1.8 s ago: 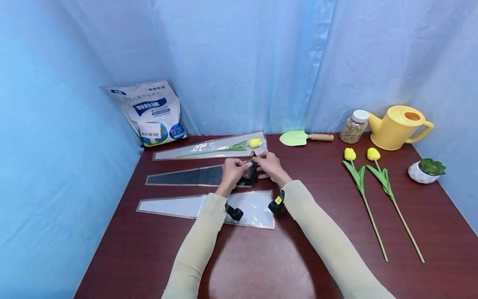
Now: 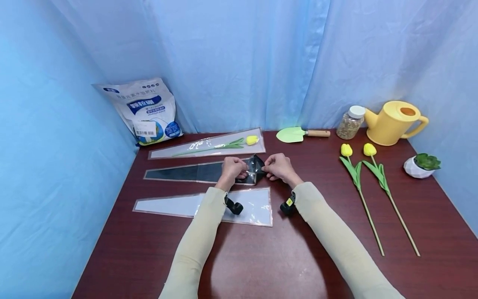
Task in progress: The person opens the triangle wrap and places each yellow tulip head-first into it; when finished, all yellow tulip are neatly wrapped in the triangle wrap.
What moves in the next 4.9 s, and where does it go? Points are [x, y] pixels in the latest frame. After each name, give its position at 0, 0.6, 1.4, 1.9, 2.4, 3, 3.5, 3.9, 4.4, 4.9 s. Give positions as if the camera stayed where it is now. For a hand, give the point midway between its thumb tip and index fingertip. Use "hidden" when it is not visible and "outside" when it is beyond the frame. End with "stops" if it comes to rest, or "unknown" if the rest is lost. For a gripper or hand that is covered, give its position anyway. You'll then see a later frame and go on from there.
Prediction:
yellow tulip: [360, 191] [360, 191] [360, 191] [360, 191] [360, 191] [360, 191] [360, 191] [362, 191] [355, 185] [354, 180]
right hand: [267, 167] [268, 166] [290, 152] [328, 156] [359, 176] [359, 195] [362, 196] [363, 194] [355, 189] [353, 183]

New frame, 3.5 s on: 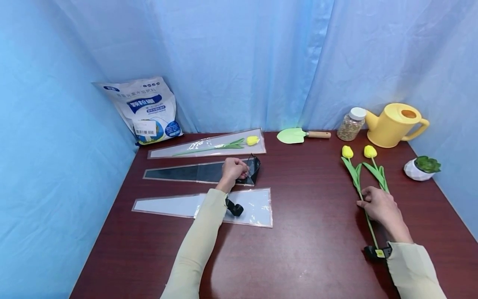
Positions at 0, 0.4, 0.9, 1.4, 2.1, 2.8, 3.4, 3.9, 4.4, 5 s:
yellow tulip: [361, 193] [362, 192] [356, 186] [355, 182] [353, 176] [347, 168] [339, 160] [327, 155] [316, 153] [306, 150]
right hand: [363, 197] [364, 196] [355, 191] [354, 185] [351, 178] [344, 168] [336, 160] [323, 155] [312, 153] [304, 150]

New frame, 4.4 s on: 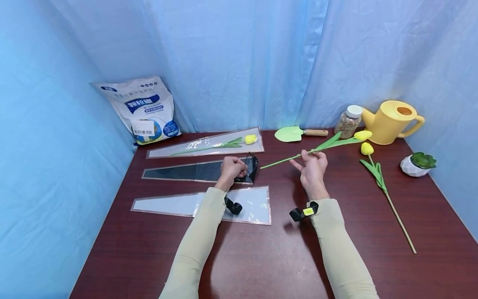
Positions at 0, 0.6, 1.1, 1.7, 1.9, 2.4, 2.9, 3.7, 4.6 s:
yellow tulip: [313, 151] [304, 148] [307, 147] [300, 149] [296, 150] [290, 151] [286, 153] [272, 156] [262, 159]
left hand: [250, 166] [250, 166] [250, 165] [253, 162] [254, 161] [254, 159] stops
right hand: [309, 151] [301, 148] [301, 148] [296, 149] [293, 150] [292, 148] [293, 151] [288, 151] [281, 153]

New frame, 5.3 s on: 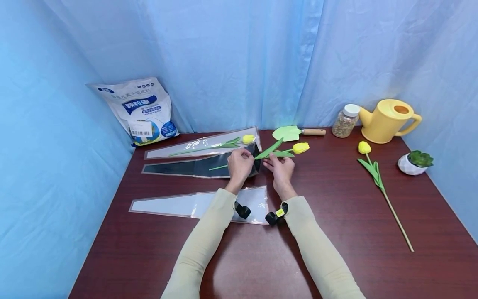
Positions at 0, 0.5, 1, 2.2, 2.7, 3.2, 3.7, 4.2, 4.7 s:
yellow tulip: [254, 159] [253, 158] [252, 159] [242, 161] stops
left hand: [255, 156] [256, 155] [256, 154] [258, 153] [261, 152] [262, 152] [251, 146] [243, 147] [250, 160]

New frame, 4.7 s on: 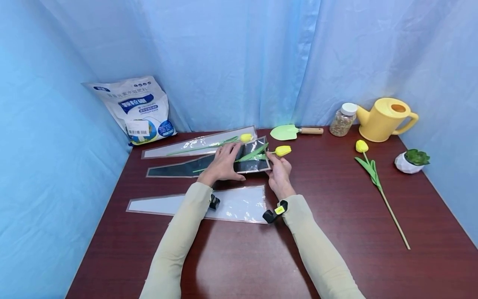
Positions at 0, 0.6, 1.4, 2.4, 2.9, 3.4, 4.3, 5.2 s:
yellow tulip: [239, 161] [239, 162] [238, 162] [229, 162] [224, 163] [220, 164] [211, 166] [204, 166]
right hand: [271, 152] [272, 153] [283, 151] [280, 150] [274, 151] [273, 151] [269, 152] [263, 163]

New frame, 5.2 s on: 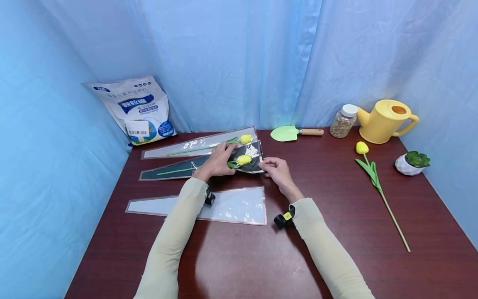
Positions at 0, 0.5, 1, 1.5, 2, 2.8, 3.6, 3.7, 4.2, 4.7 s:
left hand: [241, 157] [241, 158] [241, 159] [236, 159] [239, 180] [247, 201] unknown
right hand: [263, 164] [264, 166] [266, 166] [278, 162] [276, 183] [266, 205] [264, 200] [262, 201] [264, 191] [266, 182]

